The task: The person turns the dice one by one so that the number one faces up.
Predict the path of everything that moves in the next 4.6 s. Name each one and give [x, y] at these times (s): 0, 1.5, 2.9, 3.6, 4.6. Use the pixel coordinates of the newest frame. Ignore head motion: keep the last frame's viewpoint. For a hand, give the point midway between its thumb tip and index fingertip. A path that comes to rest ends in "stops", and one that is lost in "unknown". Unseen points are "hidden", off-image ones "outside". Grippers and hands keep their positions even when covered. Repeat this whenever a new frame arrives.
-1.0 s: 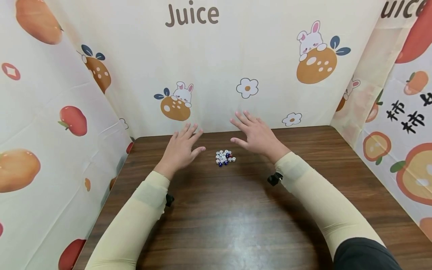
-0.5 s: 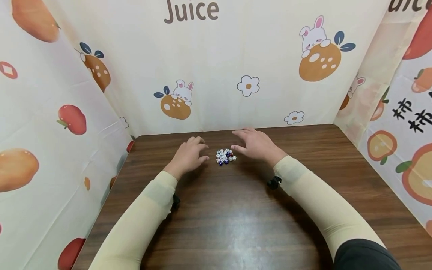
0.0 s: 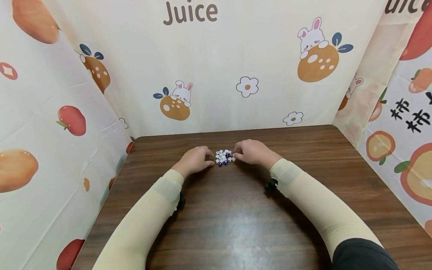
small white die: [218, 161] [211, 164] stops
left hand: [214, 161] [210, 167] stops

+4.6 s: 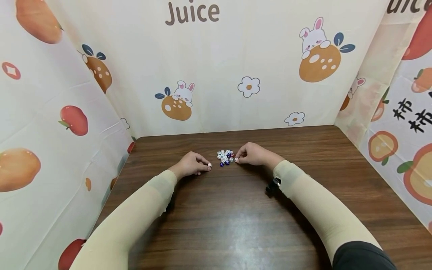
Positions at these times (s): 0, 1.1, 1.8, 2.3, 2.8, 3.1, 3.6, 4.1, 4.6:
small white die: [237, 160] [238, 161] [238, 163] [231, 169] [225, 172] stops
right hand: [238, 162] [240, 163] [239, 166] [232, 173] [227, 176] [227, 176] [226, 176] [228, 174] [235, 160]

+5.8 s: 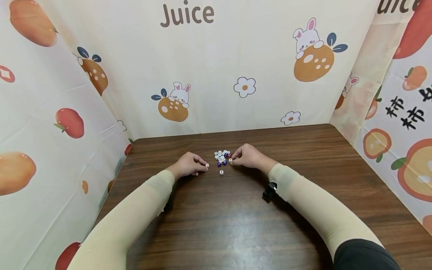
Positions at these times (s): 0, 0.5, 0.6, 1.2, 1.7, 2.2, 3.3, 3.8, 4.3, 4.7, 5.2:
small white die: [230, 160] [231, 160] [231, 160] [231, 165] [227, 171] stops
right hand: [232, 163] [232, 163] [232, 164] [232, 169] [229, 175] [229, 175] [229, 176] [230, 173] [235, 155] stops

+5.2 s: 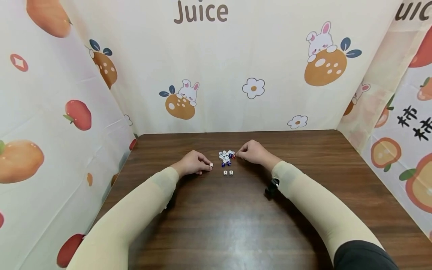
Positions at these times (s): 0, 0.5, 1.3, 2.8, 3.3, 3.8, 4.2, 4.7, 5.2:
small red die: [234, 156] [233, 156] [234, 157] [235, 158] [236, 159] [237, 162] [238, 168] [237, 172] [237, 172]
right hand: [237, 156] [235, 157] [235, 158] [236, 162] [236, 163] [238, 165] [239, 171] [239, 177] [239, 177]

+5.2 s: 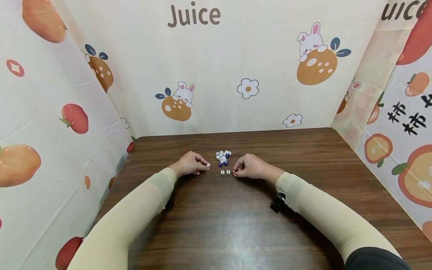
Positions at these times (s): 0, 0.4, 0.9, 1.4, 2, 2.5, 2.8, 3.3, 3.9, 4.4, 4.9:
right hand: [235, 176] [235, 176] [237, 173] [237, 156] [231, 154] [231, 155] [232, 156] stops

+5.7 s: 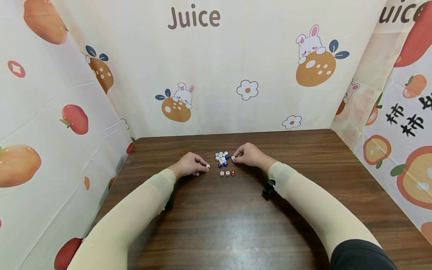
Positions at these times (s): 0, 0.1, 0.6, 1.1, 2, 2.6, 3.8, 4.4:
small white die: [233, 157] [234, 158] [239, 165] [238, 171] stops
right hand: [234, 161] [235, 162] [240, 169] [240, 175] [240, 177] [240, 177] [233, 163] [229, 164]

